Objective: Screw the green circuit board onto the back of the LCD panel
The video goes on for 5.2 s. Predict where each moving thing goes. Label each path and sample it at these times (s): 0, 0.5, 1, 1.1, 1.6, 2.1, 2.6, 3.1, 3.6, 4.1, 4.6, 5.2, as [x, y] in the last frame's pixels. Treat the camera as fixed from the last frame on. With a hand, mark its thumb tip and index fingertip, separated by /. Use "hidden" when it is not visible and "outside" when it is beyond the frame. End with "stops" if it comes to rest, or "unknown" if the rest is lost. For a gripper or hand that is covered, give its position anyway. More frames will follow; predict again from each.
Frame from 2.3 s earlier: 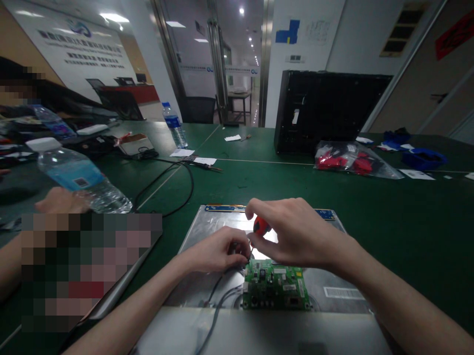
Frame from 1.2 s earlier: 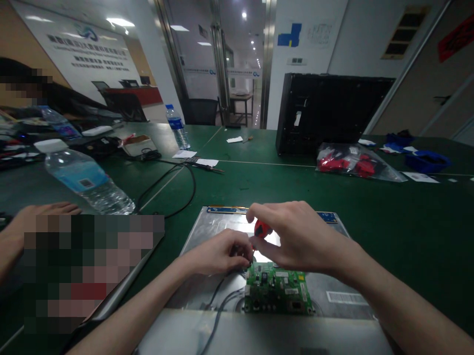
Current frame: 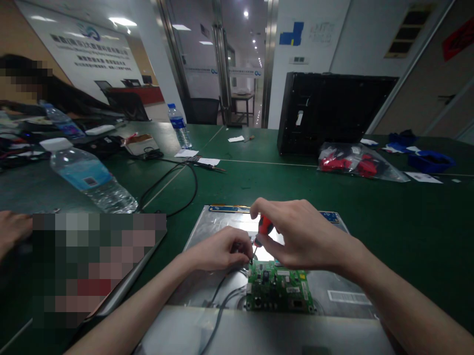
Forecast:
orange and black screwdriver: [264, 229] [263, 228] [265, 227] [264, 229] [264, 229] [264, 227] [283, 212] [307, 202] [354, 263] [347, 253] [321, 236] [293, 244]
left hand: [248, 263]/[250, 262] [248, 261]/[250, 261] [248, 262]/[248, 264] [248, 261]/[248, 262] [249, 262]/[250, 261] [247, 263]/[249, 262] [244, 240]/[244, 241] [248, 239]/[252, 240] [247, 235]/[248, 239] [245, 228]/[246, 231] [250, 296]/[250, 298] [252, 304]/[252, 300]
right hand: [262, 237]/[256, 225] [261, 237]/[255, 226] [254, 235]/[261, 227] [258, 236]/[259, 227] [260, 239]/[257, 227] [263, 233]/[257, 221] [277, 219]/[278, 205] [296, 209]/[304, 200] [351, 258]/[355, 267] [341, 249]/[344, 253] [315, 239]/[323, 231] [274, 270]/[282, 244]

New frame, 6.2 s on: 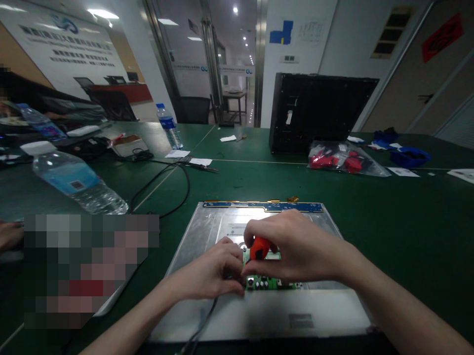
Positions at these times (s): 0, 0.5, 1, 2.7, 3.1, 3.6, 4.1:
orange and black screwdriver: [258, 250] [257, 252] [255, 254] [248, 260] stops
right hand: [248, 272]/[249, 252] [246, 273]/[252, 253] [253, 274]/[254, 254] [243, 275]/[246, 262] [243, 269]/[245, 260] [244, 271]/[246, 261] [245, 276]/[250, 261]

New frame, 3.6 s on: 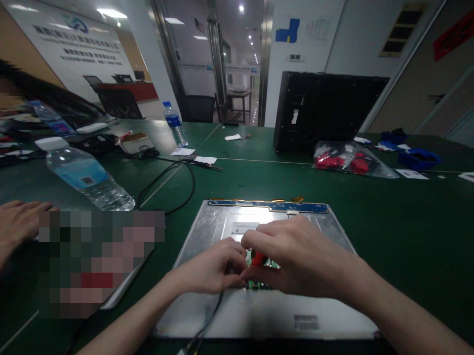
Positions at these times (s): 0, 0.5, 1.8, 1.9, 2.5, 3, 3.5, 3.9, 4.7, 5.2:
right hand: [251, 270]/[253, 260] [252, 274]/[257, 260] [253, 274]/[255, 260] [260, 279]/[257, 264] [258, 269]/[254, 259] [253, 270]/[256, 258] [249, 279]/[257, 259] [255, 269]/[256, 258] [262, 270]/[259, 260] [265, 274]/[260, 260]

